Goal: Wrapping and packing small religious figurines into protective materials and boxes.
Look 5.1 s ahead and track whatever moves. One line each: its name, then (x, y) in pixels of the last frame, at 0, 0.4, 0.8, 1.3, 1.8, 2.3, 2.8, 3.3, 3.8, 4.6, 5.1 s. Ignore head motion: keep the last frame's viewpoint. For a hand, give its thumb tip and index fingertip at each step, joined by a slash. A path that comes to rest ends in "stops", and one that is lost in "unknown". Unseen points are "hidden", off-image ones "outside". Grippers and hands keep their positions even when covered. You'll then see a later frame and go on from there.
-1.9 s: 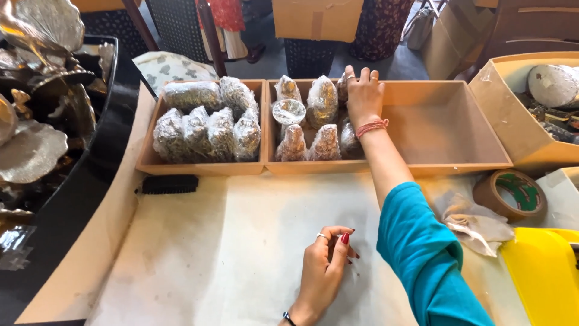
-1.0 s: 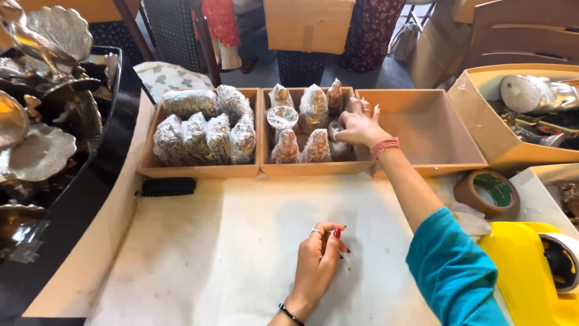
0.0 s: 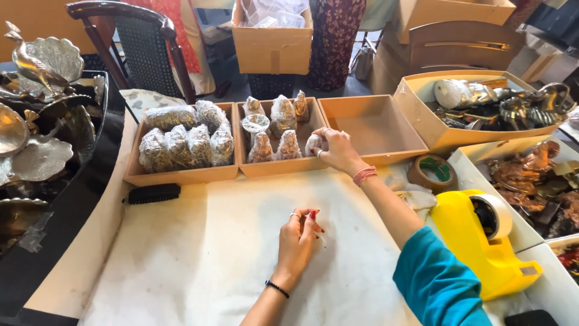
small plastic-wrapped figurine: (315, 145) (283, 134) (283, 134) (303, 138) (314, 148) (316, 148) (313, 147) (316, 145) (330, 145) stops
left hand: (312, 215)/(317, 214) (282, 206)/(289, 204) (284, 205)/(289, 202) (318, 215)/(322, 214) (317, 215)/(320, 215) (318, 215)/(320, 215) (317, 214)/(319, 214) (317, 214)/(319, 215) (318, 216)/(321, 213) (325, 230)/(324, 227) (329, 232)/(329, 229)
right hand: (315, 149)/(315, 135) (325, 150)/(323, 138) (315, 136)/(315, 130) (300, 136)/(303, 121) (315, 145)/(313, 142) (305, 141)/(317, 133) (315, 141)/(311, 140) (313, 138)/(315, 134) (371, 118)/(372, 112) (566, 202)/(559, 182) (572, 205)/(560, 192)

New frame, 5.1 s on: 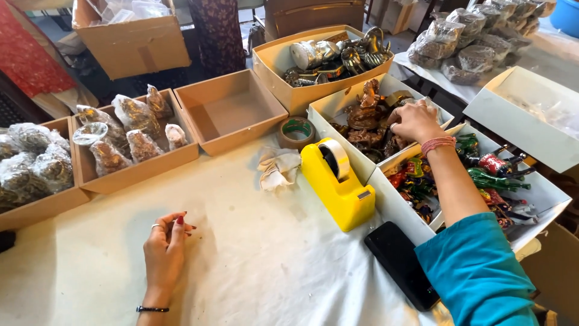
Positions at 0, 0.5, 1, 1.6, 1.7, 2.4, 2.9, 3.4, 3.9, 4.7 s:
bronze deity figurine: (395, 123) (389, 122) (377, 111) (291, 114) (235, 143) (163, 232) (173, 227) (182, 224) (189, 226) (191, 228)
white wiping cloth: (278, 167) (278, 167) (278, 167) (278, 167) (278, 167) (278, 167) (278, 167) (278, 167) (276, 160) (194, 228)
left hand: (179, 221)/(184, 217) (178, 218)/(182, 213) (179, 216)/(182, 213) (187, 218)/(193, 210) (186, 221)/(200, 213) (167, 237)/(183, 227) (170, 235)/(180, 232) (182, 236)/(180, 226) (200, 242)/(187, 227) (204, 249)/(190, 237)
right hand: (397, 131)/(391, 123) (387, 134)/(392, 124) (382, 101)/(385, 99) (300, 90)/(299, 86) (242, 120)/(238, 116) (177, 262)/(172, 239) (197, 237)/(190, 230) (205, 225)/(202, 213) (273, 181)/(273, 160) (207, 245)/(187, 232)

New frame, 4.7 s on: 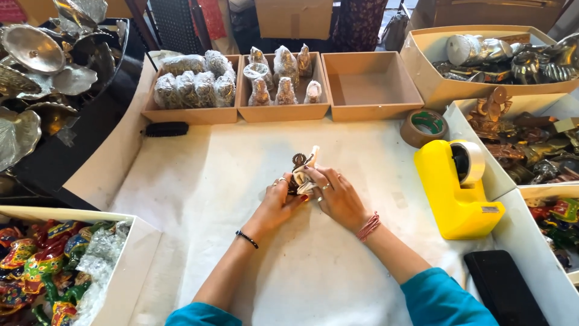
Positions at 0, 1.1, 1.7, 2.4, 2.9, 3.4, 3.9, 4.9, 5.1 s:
white wiping cloth: (308, 174) (305, 176) (308, 181) (316, 182) (308, 188) (316, 185) (328, 187) (299, 192) (312, 184)
right hand: (314, 192)/(305, 173) (312, 193)/(300, 178) (314, 194)/(306, 180) (315, 195)/(310, 184) (310, 200)/(307, 192) (311, 202)/(310, 194) (329, 183)/(327, 182) (307, 202)/(300, 191) (318, 190)/(312, 182)

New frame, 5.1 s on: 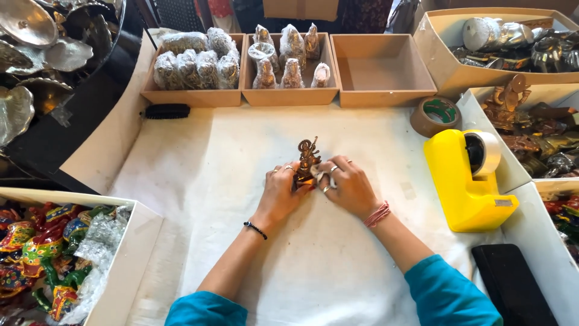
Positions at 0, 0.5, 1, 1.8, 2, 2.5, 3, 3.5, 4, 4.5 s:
white wiping cloth: (318, 172) (325, 170) (318, 172) (316, 174) (301, 182) (320, 173) (322, 171) (310, 178) (304, 179) (315, 174)
right hand: (323, 178)/(318, 170) (327, 176)/(323, 168) (322, 181)/(317, 171) (322, 184)/(316, 171) (311, 191)/(305, 177) (325, 181)/(319, 169) (329, 178)/(322, 167) (317, 188)/(309, 174) (314, 192)/(308, 177) (321, 185)/(317, 172)

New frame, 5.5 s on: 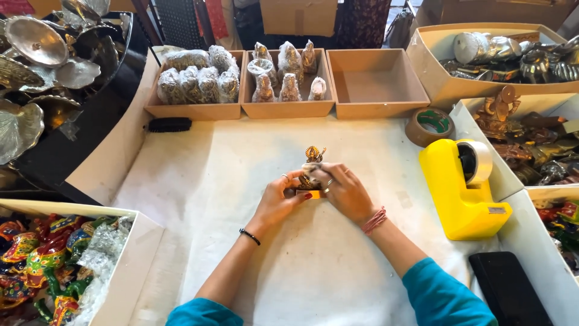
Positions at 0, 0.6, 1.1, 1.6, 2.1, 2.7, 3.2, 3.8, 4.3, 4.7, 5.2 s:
bronze deity figurine: (309, 175) (310, 171) (313, 172) (313, 173) (314, 173) (313, 173) (296, 154) (301, 163) (289, 167) (291, 168) (292, 170)
white wiping cloth: (312, 169) (311, 173) (318, 163) (322, 159) (338, 155) (336, 163) (324, 171) (307, 183) (333, 167) (330, 168) (318, 179)
left hand: (309, 195)/(306, 175) (308, 194)/(304, 170) (309, 194)/(305, 167) (307, 194)/(305, 166) (308, 195)/(306, 166) (309, 194)/(305, 166) (297, 177)/(291, 155) (292, 175)/(303, 164) (260, 165)/(295, 157) (271, 165)/(298, 158) (305, 186)/(301, 163)
right hand: (321, 189)/(311, 171) (317, 188)/(307, 177) (325, 178)/(317, 166) (332, 167)/(322, 160) (345, 168)/(339, 159) (341, 175)/(337, 164) (333, 175)/(328, 167) (314, 189)/(307, 178) (347, 161)/(337, 150) (351, 162)/(342, 148) (348, 171)/(358, 143)

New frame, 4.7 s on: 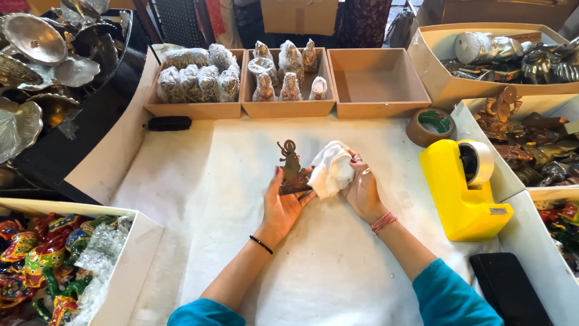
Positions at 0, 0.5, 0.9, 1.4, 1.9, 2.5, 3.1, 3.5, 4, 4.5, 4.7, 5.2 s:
bronze deity figurine: (291, 169) (293, 171) (293, 172) (303, 174) (305, 182) (310, 171) (312, 179) (313, 184) (314, 181) (312, 178) (313, 185) (317, 189)
white wiping cloth: (330, 169) (318, 180) (323, 185) (320, 166) (316, 173) (303, 197) (330, 164) (328, 169) (321, 182) (312, 189) (335, 169) (330, 169)
left hand: (271, 167)/(298, 160) (306, 187)/(301, 164) (298, 180)/(299, 164) (287, 172)/(309, 167) (295, 174)/(315, 182) (290, 171)/(311, 172) (296, 172)/(321, 175) (299, 174)/(320, 181) (300, 174)/(323, 182) (294, 171)/(317, 175) (300, 174)/(322, 188) (305, 175)/(325, 193)
right hand: (351, 163)/(343, 148) (349, 172)/(359, 143) (326, 187)/(333, 187) (328, 181)/(329, 168) (326, 188)/(316, 175) (310, 206)/(300, 198) (342, 184)/(329, 164) (333, 182)/(325, 165) (332, 186)/(320, 172) (324, 195)/(312, 176) (343, 181)/(325, 168) (343, 179)/(326, 162)

